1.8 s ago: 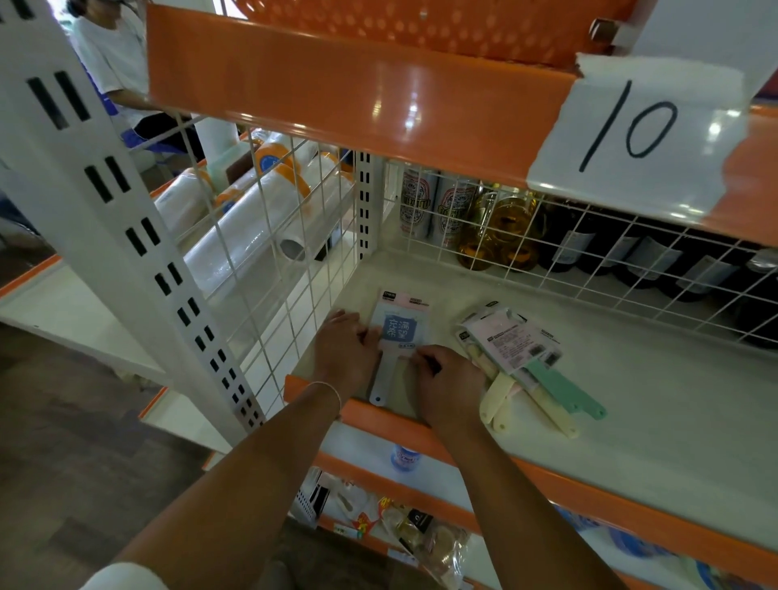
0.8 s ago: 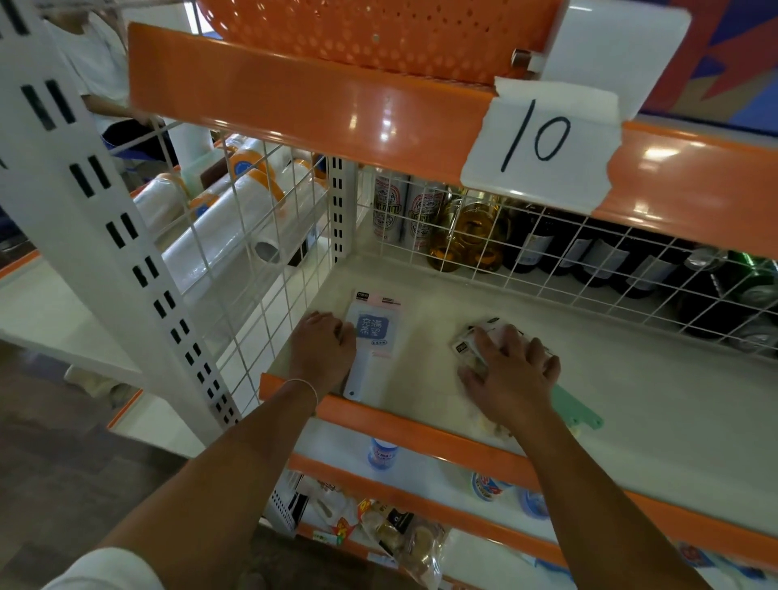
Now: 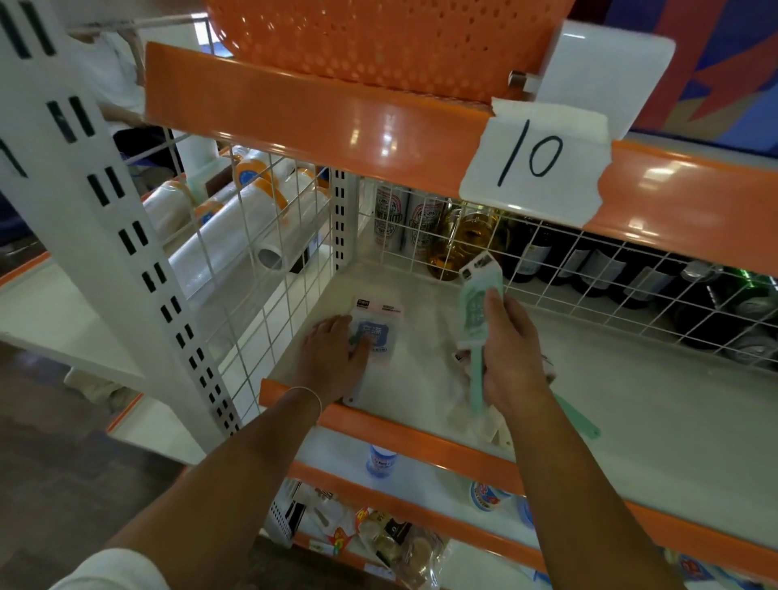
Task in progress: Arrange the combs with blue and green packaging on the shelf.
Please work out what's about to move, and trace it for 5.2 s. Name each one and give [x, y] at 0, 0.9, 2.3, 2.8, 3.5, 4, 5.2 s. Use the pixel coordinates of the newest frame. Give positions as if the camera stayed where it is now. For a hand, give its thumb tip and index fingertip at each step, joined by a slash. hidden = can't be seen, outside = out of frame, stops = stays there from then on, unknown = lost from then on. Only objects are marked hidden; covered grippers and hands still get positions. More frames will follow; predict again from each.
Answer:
green packaged comb: [478, 322] [420, 359] [419, 364] [419, 364] [419, 364] hidden hidden
green packaged comb: [568, 411] [568, 411] [568, 411] [516, 372] [469, 348] [424, 360] [421, 360]
left hand: [365, 335]/[349, 318] [364, 341]/[351, 327] [367, 337]/[357, 328] [385, 348]/[372, 318] [361, 331]/[349, 318] [365, 330]/[355, 328] [363, 345]/[354, 323]
right hand: [489, 292]/[476, 293] [410, 364]/[437, 341] [446, 356]/[457, 347] [484, 381]/[514, 358] [499, 327]/[476, 344] [437, 350]/[446, 352] [429, 365]/[434, 354]

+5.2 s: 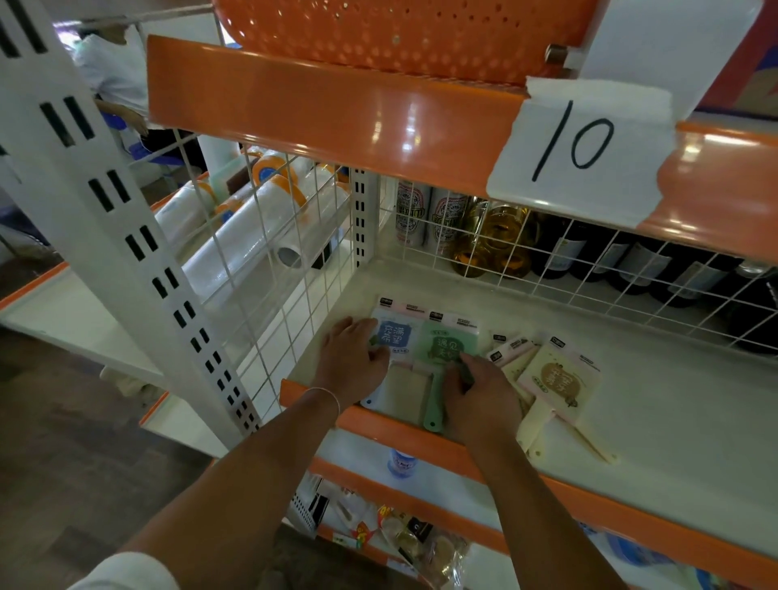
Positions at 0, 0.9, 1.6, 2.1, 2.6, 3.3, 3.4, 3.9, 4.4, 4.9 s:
green packaged comb: [442, 361] [445, 361] [446, 364] [445, 365] [463, 363] stops
yellow packaged comb: [552, 393] [552, 393] [552, 393] [552, 393] [552, 393] [600, 384] [601, 383] [575, 374] [506, 374] [551, 377]
left hand: [383, 345]/[374, 322] [388, 343]/[377, 315] [389, 345]/[378, 320] [387, 343]/[376, 323] [387, 340]/[373, 325] [454, 374]/[444, 357] [444, 369]/[434, 354] [446, 362]/[435, 337] [413, 346]/[407, 321] [424, 351]/[415, 328]
right hand: [451, 366]/[457, 355] [444, 368]/[458, 352] [467, 364]/[464, 360] [479, 373]/[478, 377] [494, 380]/[505, 367] [549, 397]/[594, 388] [551, 398]/[591, 391] [534, 392]/[571, 369] [478, 384]/[506, 368] [528, 389]/[556, 375]

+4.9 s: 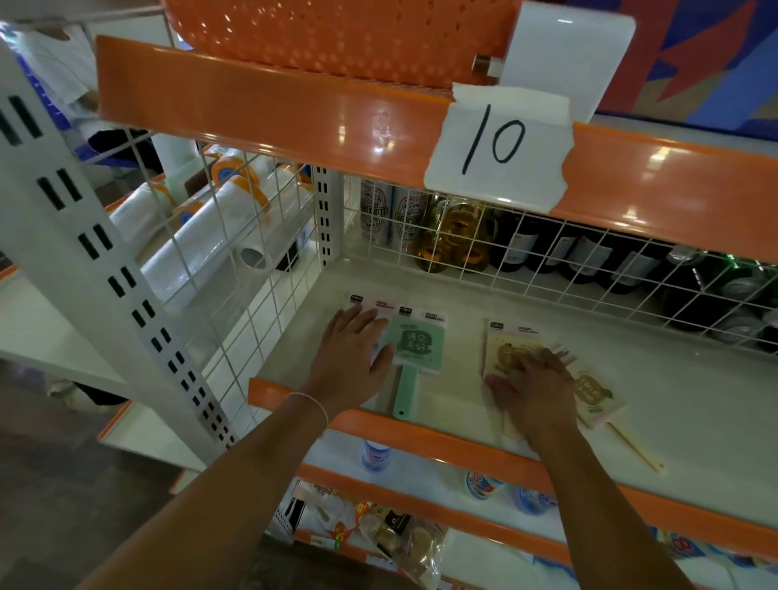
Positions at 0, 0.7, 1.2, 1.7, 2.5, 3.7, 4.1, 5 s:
yellow packaged comb: [508, 361] [474, 363] [476, 363] [487, 371] [479, 366] [513, 421] stops
yellow packaged comb: [594, 399] [594, 399] [594, 399] [594, 399] [594, 399] [628, 403] [548, 391] [482, 372]
left hand: [390, 343]/[382, 323] [382, 341]/[374, 323] [418, 364]/[413, 338] [427, 372]/[424, 350] [430, 392]/[419, 365] [460, 366]/[455, 359] [472, 348]/[481, 356] [425, 375]/[418, 350]
right hand: [489, 375]/[515, 361] [473, 375]/[474, 364] [481, 376]/[484, 353] [495, 390]/[508, 366] [478, 386]/[475, 365] [540, 384]/[583, 349] [493, 362]/[507, 340] [489, 364]/[480, 362]

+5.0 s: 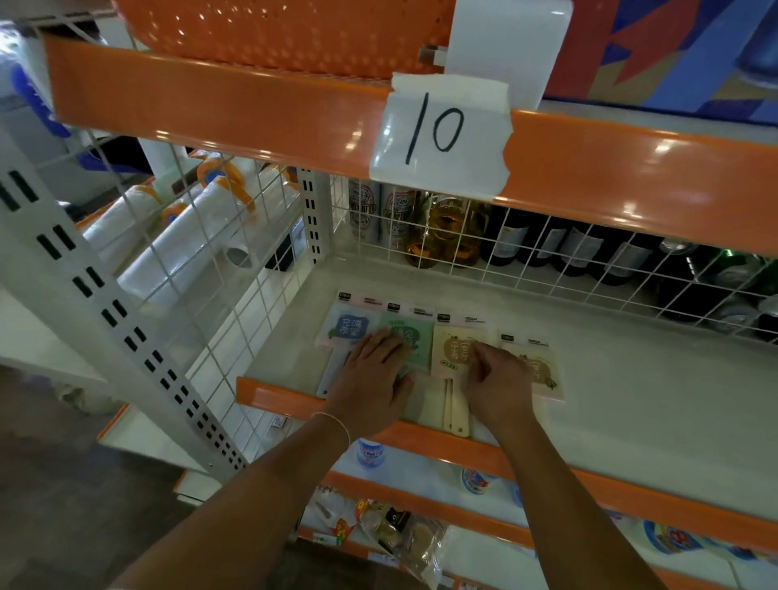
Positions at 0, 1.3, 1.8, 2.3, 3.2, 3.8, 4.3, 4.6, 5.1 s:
yellow packaged comb: [535, 375] [535, 375] [526, 366] [554, 369] [494, 353] [460, 359] stops
left hand: [411, 370]/[405, 345] [417, 377]/[405, 350] [416, 377]/[404, 353] [413, 357]/[411, 342] [409, 325]/[413, 329] [422, 381]/[416, 357] [432, 388]/[428, 362] [432, 387]/[424, 360] [431, 387]/[423, 355]
right hand: [476, 359]/[468, 356] [449, 363]/[471, 357] [503, 381]/[520, 369] [509, 369]/[534, 358] [501, 345]/[510, 331] [480, 360]/[485, 347] [487, 369]/[485, 354] [472, 371]/[483, 355] [470, 371]/[481, 357]

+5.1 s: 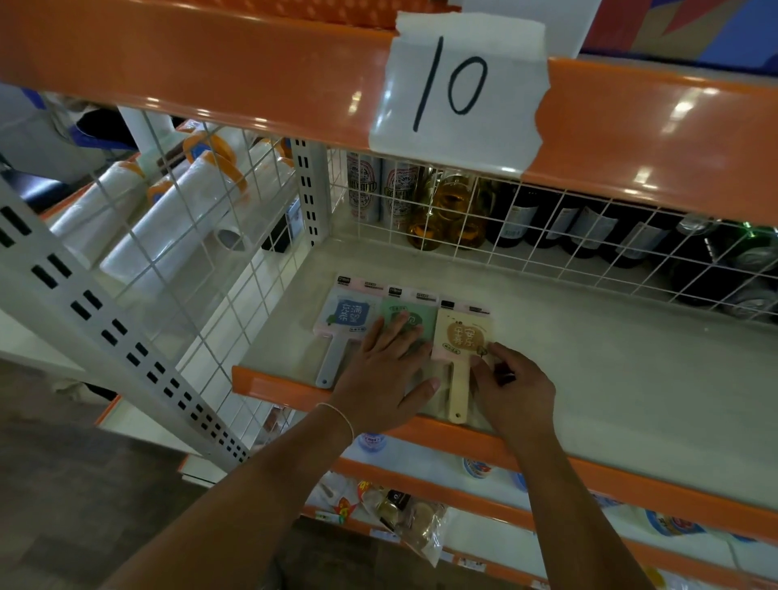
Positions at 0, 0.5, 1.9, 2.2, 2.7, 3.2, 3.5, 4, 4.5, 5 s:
left hand: [434, 377]/[425, 342] [436, 376]/[427, 339] [423, 358]/[415, 327] [432, 363]/[424, 339] [432, 359]/[423, 345] [430, 361]/[422, 347] [436, 360]/[422, 342] [355, 325]/[353, 300] [353, 329]/[352, 304] [365, 339]/[365, 304]
right hand: [475, 359]/[486, 345] [475, 357]/[486, 343] [475, 354]/[485, 336] [476, 354]/[484, 341] [478, 354]/[480, 341] [476, 356]/[482, 338] [482, 355]/[482, 341] [486, 351]/[477, 340] [484, 354]/[477, 342] [495, 354]/[502, 338]

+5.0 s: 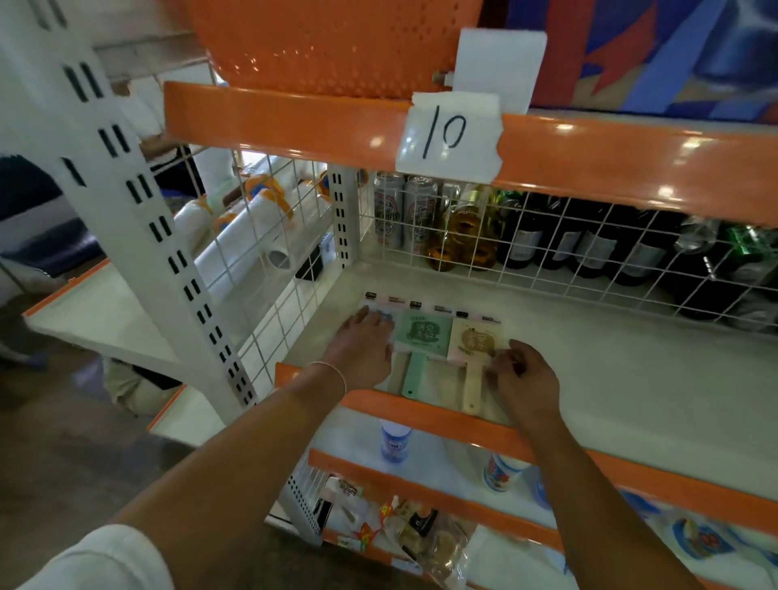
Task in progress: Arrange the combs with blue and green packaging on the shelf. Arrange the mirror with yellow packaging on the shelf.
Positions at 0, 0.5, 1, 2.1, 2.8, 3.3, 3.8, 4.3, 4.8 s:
mirror in yellow packaging: hidden hidden outside outside outside [662, 386] [667, 356] [622, 377] [602, 374]
left hand: [389, 341]/[389, 314] [449, 376]/[452, 347] [525, 424]/[530, 406] outside [720, 372]/[717, 400] [565, 356]/[581, 368] [588, 319]/[601, 344] [583, 403]/[568, 402] [577, 412]/[549, 379]
right hand: [503, 355]/[511, 344] [520, 387]/[525, 375] [588, 457]/[579, 439] outside [777, 446]/outside [635, 394]/[639, 363] [617, 351]/[584, 341] [591, 388]/[582, 375] [568, 384]/[559, 366]

